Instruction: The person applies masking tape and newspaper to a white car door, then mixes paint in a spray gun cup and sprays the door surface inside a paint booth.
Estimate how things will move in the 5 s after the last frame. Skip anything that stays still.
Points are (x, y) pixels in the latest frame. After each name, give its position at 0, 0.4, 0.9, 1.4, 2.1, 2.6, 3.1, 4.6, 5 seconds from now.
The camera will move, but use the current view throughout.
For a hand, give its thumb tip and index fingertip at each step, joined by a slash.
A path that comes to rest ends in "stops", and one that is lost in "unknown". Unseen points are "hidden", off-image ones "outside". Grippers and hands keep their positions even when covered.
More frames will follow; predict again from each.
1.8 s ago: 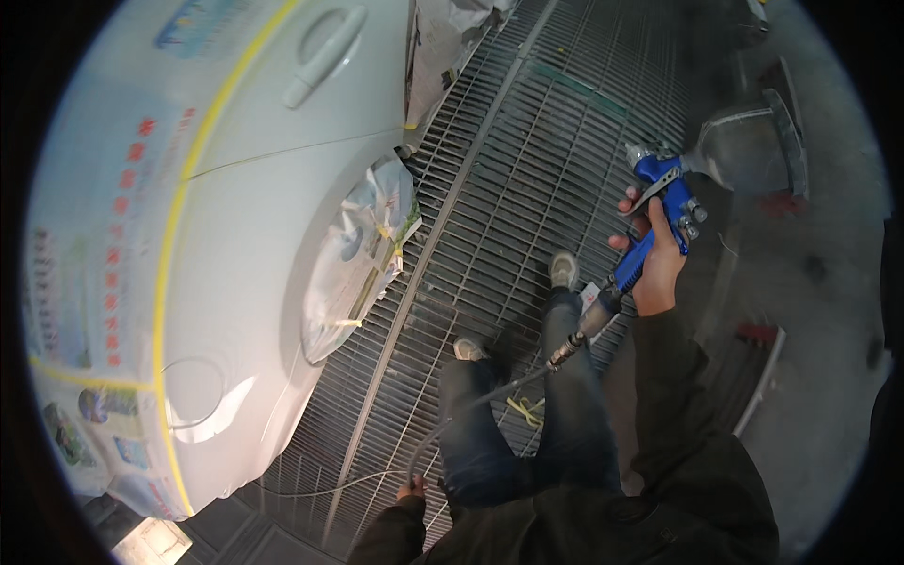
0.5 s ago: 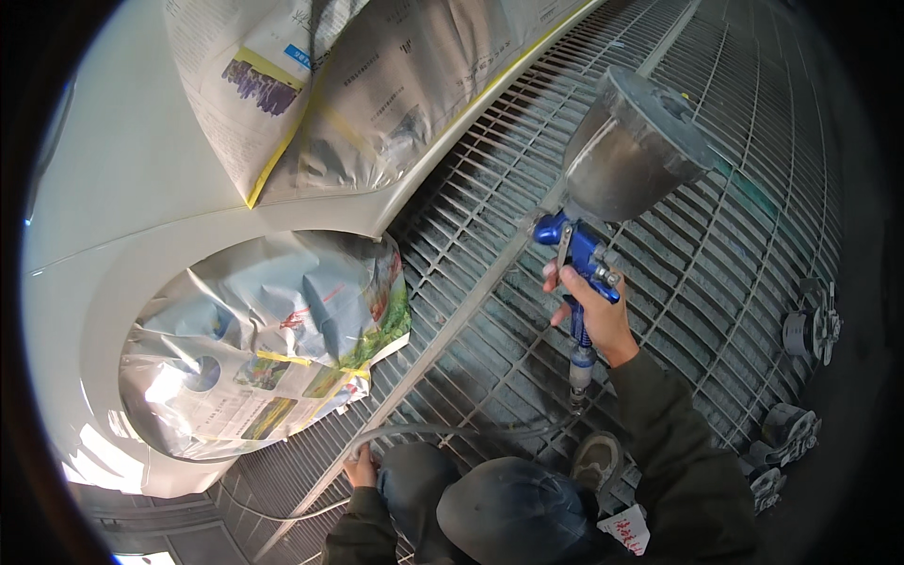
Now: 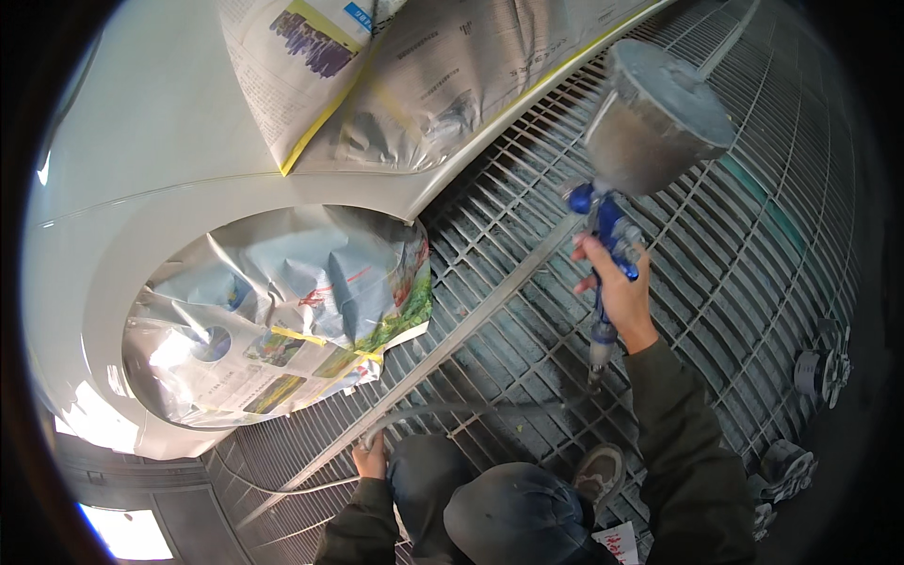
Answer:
blue spray gun with gray paint cup: (607, 209) (577, 172) (517, 278) (616, 303) (662, 283) (681, 269) (685, 254) (586, 378) (706, 293)
long gray air hose: (384, 421) (383, 424) (389, 436) (386, 436) (391, 433) (387, 426) (390, 426) (403, 435) (406, 423)
left hand: (377, 430)/(381, 442) (377, 433)/(383, 446) (385, 438)/(388, 441) (379, 434)/(384, 446) (383, 433)/(388, 441) (378, 433)/(384, 441) (380, 435)/(385, 445) (402, 429)/(399, 444) (407, 430)/(404, 425)
right hand: (586, 245)/(577, 238) (563, 203)/(559, 202) (513, 302)/(502, 288) (599, 331)/(589, 317) (635, 322)/(629, 304) (652, 302)/(649, 285) (658, 288)/(656, 271) (571, 402)/(571, 379) (680, 309)/(675, 296)

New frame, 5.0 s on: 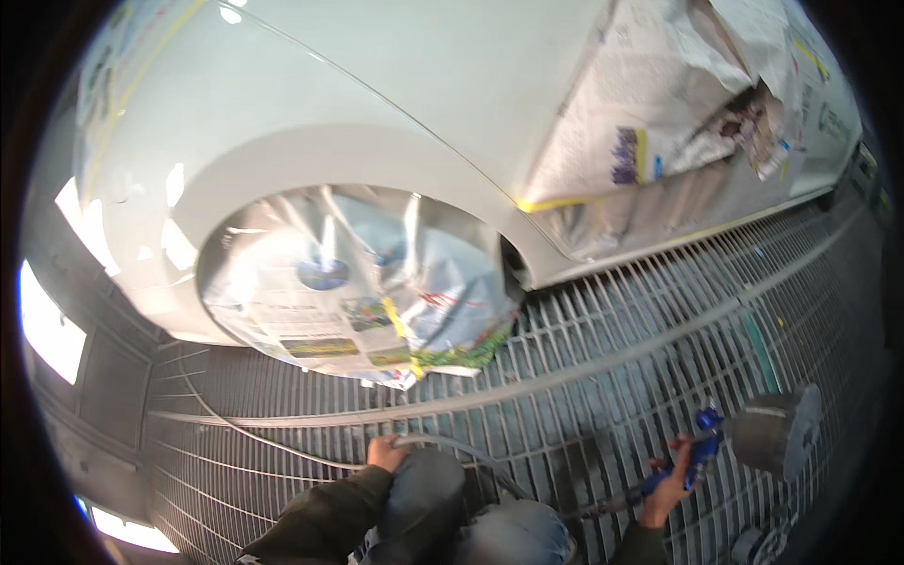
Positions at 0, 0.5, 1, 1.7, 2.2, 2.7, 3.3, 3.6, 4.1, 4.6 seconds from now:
blue spray gun with gray paint cup: (709, 441) (641, 444) (671, 429) (708, 410) (756, 435) hidden hidden hidden hidden hidden
long gray air hose: (410, 439) (422, 441) (433, 433) (394, 425) (239, 472) (163, 490) (168, 494) (177, 504) stops
left hand: (408, 445)/(406, 440) (423, 444)/(413, 444) (428, 438)/(416, 430) (394, 430)/(393, 427) (278, 512)/(273, 510) (157, 546)/(156, 535) (169, 552)/(174, 542) (175, 560)/(180, 549) (172, 564)/(177, 553) outside
right hand: (687, 445)/(687, 436) (615, 475)/(615, 457) (636, 459)/(643, 437) (684, 416)/(681, 411) (737, 438)/(729, 447) unknown

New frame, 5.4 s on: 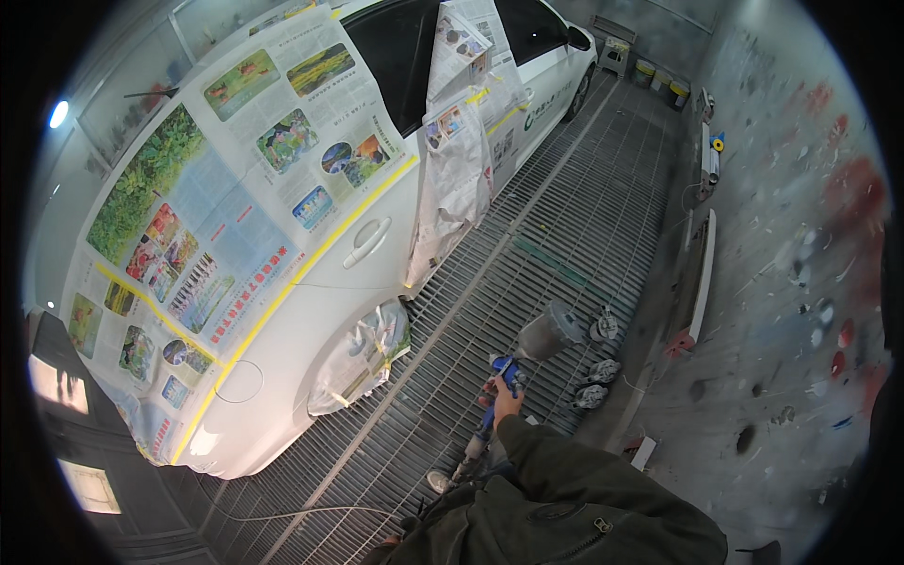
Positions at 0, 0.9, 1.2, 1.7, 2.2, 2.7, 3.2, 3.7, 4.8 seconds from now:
blue spray gun with gray paint cup: (508, 370) (507, 368) (506, 366) (518, 354) (499, 358) (519, 309) (449, 414) (316, 522) hidden
long gray air hose: (376, 511) (379, 510) (383, 511) (387, 508) (391, 508) (388, 487) (382, 536) outside outside
left hand: (411, 531)/(402, 529) (420, 541)/(411, 538) (423, 544)/(416, 541) (429, 535)/(420, 531) (433, 543)/(425, 539) (433, 499)/(427, 502) outside outside outside
right hand: (496, 377)/(516, 386) (497, 375)/(515, 383) (499, 373)/(496, 376) (507, 361)/(524, 366) (493, 366)/(487, 371) (514, 317)/(507, 320) (436, 421)/(437, 427) (318, 537)/(325, 521) unknown

